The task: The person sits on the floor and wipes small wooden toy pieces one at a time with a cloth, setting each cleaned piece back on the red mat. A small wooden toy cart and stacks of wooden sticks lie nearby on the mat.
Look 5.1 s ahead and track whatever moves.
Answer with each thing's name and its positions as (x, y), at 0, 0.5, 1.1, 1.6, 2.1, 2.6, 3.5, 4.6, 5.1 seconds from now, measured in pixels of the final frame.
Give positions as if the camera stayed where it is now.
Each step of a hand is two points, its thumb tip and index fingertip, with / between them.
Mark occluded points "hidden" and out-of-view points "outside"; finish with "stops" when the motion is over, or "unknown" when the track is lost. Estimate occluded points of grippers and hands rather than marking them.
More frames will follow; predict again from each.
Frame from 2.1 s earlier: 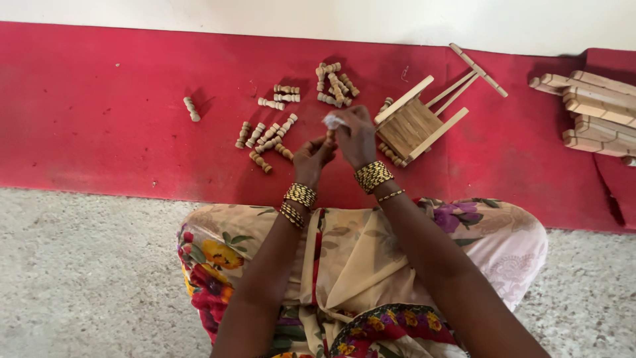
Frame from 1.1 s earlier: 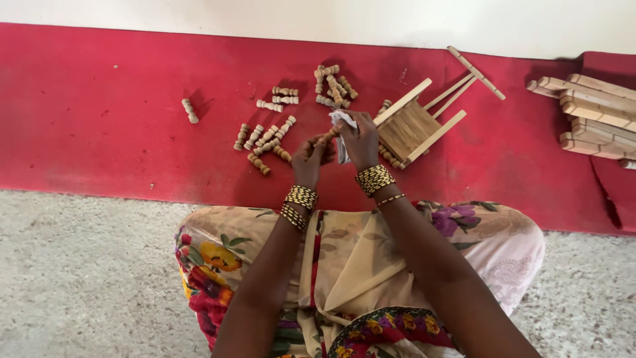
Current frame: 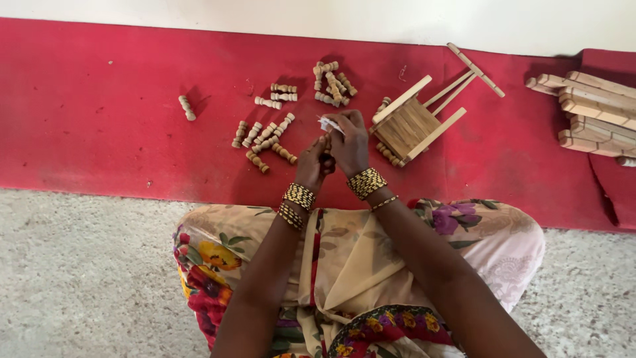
small white cloth: (331, 124) (326, 126) (333, 131) (317, 143) (339, 130) (324, 129) (322, 135) (339, 130) (294, 153)
turned wooden spindle: (326, 149) (322, 146) (323, 144) (318, 129) (329, 135) (322, 143) (321, 145) (347, 72) (347, 72)
left hand: (322, 139)/(330, 142) (313, 137)/(325, 140) (313, 135)/(327, 142) (305, 136)/(315, 133) (321, 135)/(331, 137) (315, 134)/(324, 137) (312, 136)/(318, 141) (304, 125)/(304, 117) (281, 143)/(281, 140)
right hand: (328, 125)/(326, 116) (325, 128)/(321, 120) (327, 124)/(324, 119) (315, 142)/(311, 132) (331, 124)/(330, 118) (320, 131)/(318, 120) (317, 138)/(315, 129) (334, 111)/(333, 105) (283, 154)/(282, 146)

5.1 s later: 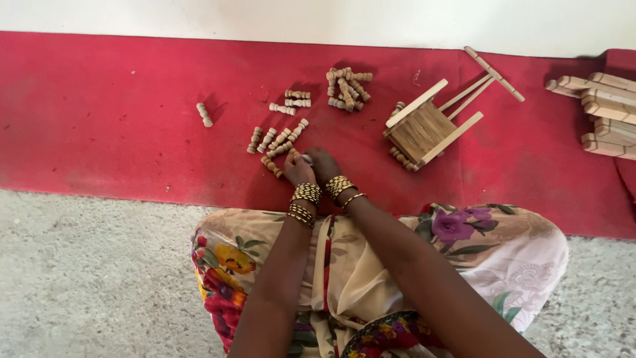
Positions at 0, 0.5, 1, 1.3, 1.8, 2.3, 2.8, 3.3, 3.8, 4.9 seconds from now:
small white cloth: (307, 158) (351, 147) (345, 137) (338, 139) (348, 131) (350, 127) (339, 138) (345, 130) (344, 132) (331, 147)
turned wooden spindle: (293, 155) (330, 139) (345, 152) (336, 152) (346, 146) (349, 146) (341, 154) (345, 150) (341, 151) (329, 136)
left hand: (295, 148)/(295, 145) (331, 137)/(340, 140) (343, 147)/(351, 150) (332, 145)/(343, 144) (343, 147)/(349, 141) (346, 146)/(352, 140) (341, 142)/(345, 148) (339, 140)/(347, 142) (332, 145)/(341, 144) (320, 139)/(331, 133)
right hand: (296, 159)/(296, 151) (339, 131)/(335, 135) (347, 133)/(346, 125) (338, 146)/(336, 134) (351, 133)/(346, 125) (352, 128)/(350, 120) (344, 138)/(339, 130) (344, 130)/(343, 119) (348, 132)/(343, 122) (333, 149)/(329, 138)

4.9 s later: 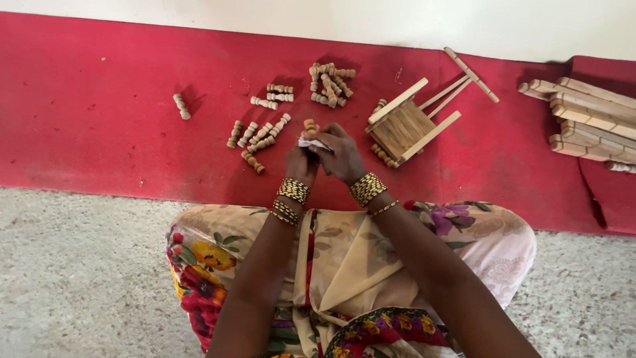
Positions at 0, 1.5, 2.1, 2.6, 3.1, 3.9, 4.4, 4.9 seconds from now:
small white cloth: (313, 143) (330, 130) (334, 128) (318, 137) (320, 137) stops
turned wooden spindle: (311, 132) (323, 144) (325, 139) (316, 132) stops
left hand: (303, 134)/(313, 129) (316, 136)/(326, 134) (318, 136)/(325, 134) (308, 141)/(321, 136) (306, 136)/(316, 132) (314, 141)/(321, 134) (310, 133)/(317, 132) (312, 135)/(323, 132)
right hand: (315, 145)/(311, 134) (331, 132)/(328, 119) (332, 123)/(333, 113) (319, 133)/(320, 124) (320, 135)/(320, 125) (325, 140)/(319, 129) (324, 141)/(321, 131) (321, 137)/(319, 125)

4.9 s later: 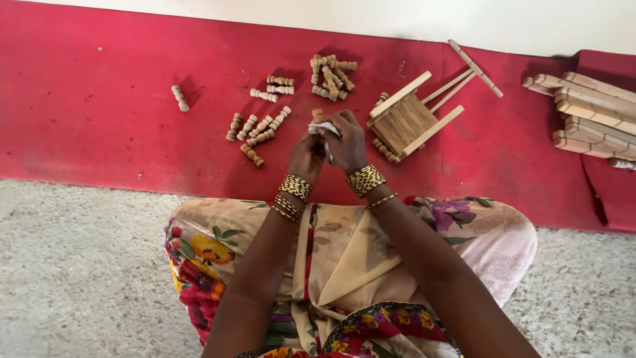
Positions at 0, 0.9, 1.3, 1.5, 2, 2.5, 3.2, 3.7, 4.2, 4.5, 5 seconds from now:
small white cloth: (324, 129) (339, 125) (325, 131) (338, 125) (337, 125) (333, 124) (332, 127) (318, 128) (326, 130) (324, 127) (333, 117)
turned wooden spindle: (318, 122) (331, 136) (319, 125) (329, 136) (328, 130) (327, 132) (319, 127) (317, 128) (318, 123) (317, 126) (329, 134)
left hand: (313, 128)/(323, 126) (329, 135)/(334, 129) (312, 128)/(321, 123) (321, 135)/(327, 127) (322, 129)/(329, 130) (324, 133)/(332, 131) (314, 129)/(324, 130) (316, 132)/(325, 132) (312, 131)/(318, 124) (314, 132)/(323, 130) (325, 132)/(332, 127)
right hand: (322, 131)/(320, 119) (335, 117)/(339, 111) (325, 132)/(324, 122) (334, 119)/(335, 111) (333, 120)/(334, 111) (331, 121)/(331, 112) (329, 127)/(329, 115) (320, 123)/(320, 115) (322, 123)/(320, 117) (319, 130)/(319, 116) (328, 119)/(328, 110)

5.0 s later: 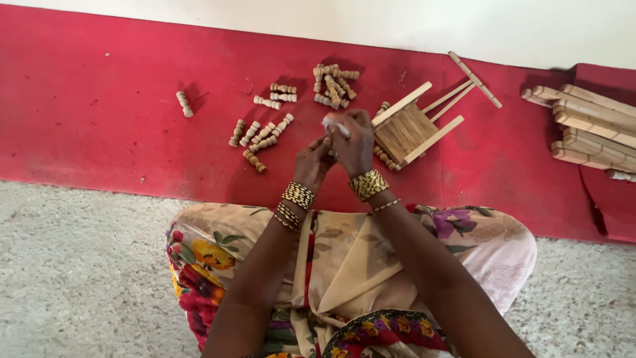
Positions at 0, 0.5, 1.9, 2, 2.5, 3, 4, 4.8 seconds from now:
small white cloth: (335, 125) (333, 130) (340, 134) (341, 134) (342, 141) (346, 130) (335, 132) (320, 144)
turned wooden spindle: (330, 141) (332, 144) (324, 139) (324, 139) (323, 133) (325, 134) (326, 130) (319, 129)
right hand: (330, 127)/(330, 118) (331, 126)/(329, 118) (332, 132)/(331, 115) (333, 132)/(331, 117) (336, 126)/(337, 117) (344, 122)/(348, 112) (333, 134)/(333, 130) (323, 143)/(318, 130)

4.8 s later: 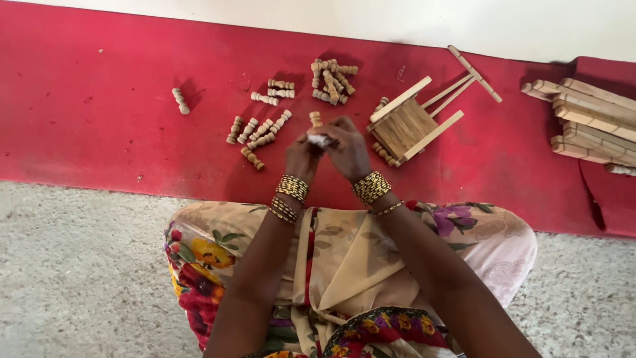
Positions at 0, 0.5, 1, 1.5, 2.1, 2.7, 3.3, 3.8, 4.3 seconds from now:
small white cloth: (319, 140) (328, 128) (333, 122) (339, 116) (331, 118) (333, 120) (340, 121) (322, 120) (336, 116)
turned wooden spindle: (317, 125) (320, 137) (323, 127) (328, 134) (317, 133) (324, 133) (325, 131) (318, 135) (326, 127)
left hand: (313, 135)/(320, 128) (322, 133)/(326, 131) (329, 143)/(319, 128) (331, 144)/(324, 129) (318, 132)/(320, 122) (321, 135)/(321, 127) (323, 132)/(327, 122) (308, 132)/(320, 123) (325, 134)/(324, 118)
right hand: (322, 140)/(316, 127) (326, 133)/(326, 118) (331, 125)/(330, 113) (337, 118)/(336, 106) (331, 123)/(332, 110) (326, 129)/(326, 111) (330, 123)/(334, 113) (323, 130)/(324, 106) (332, 120)/(333, 102)

